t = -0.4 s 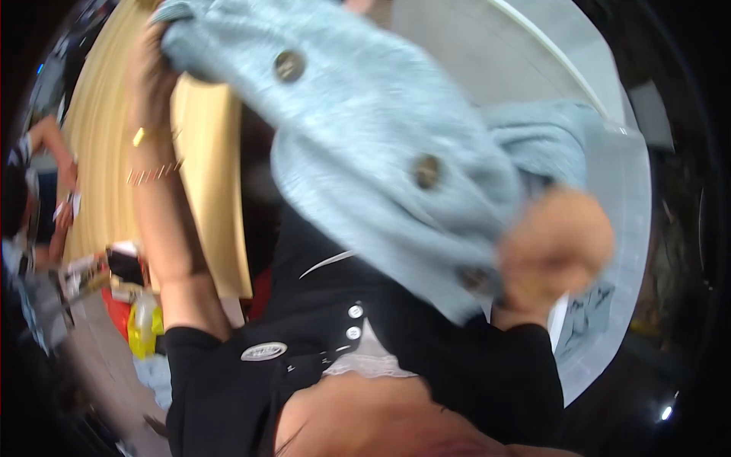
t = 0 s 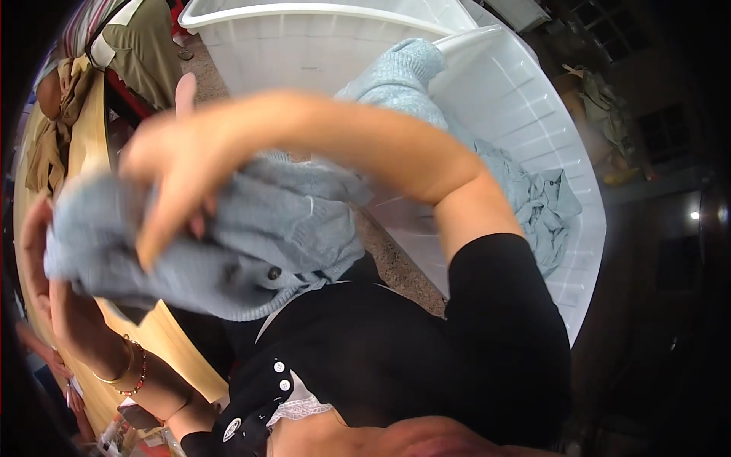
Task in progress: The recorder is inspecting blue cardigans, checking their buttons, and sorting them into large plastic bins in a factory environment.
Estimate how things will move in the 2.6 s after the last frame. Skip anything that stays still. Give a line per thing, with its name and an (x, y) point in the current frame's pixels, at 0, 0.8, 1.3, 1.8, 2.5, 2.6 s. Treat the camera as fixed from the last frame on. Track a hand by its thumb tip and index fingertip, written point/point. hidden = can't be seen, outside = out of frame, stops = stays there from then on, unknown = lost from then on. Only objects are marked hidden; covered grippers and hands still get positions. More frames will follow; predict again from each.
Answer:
light blue knit cardigan with dark buttons: (394, 82) (394, 82) (379, 117) stops
left hand: (57, 269)/(51, 217) (215, 178)/(213, 154) (297, 217)/(297, 202) (294, 224)/(294, 211) (239, 215)/(238, 201) (240, 215)/(239, 201)
right hand: (168, 264)/(172, 218) (461, 1)/outside (363, 170)/(366, 161) (374, 160)/(373, 159) (373, 167)/(373, 159) (365, 172)/(365, 164)

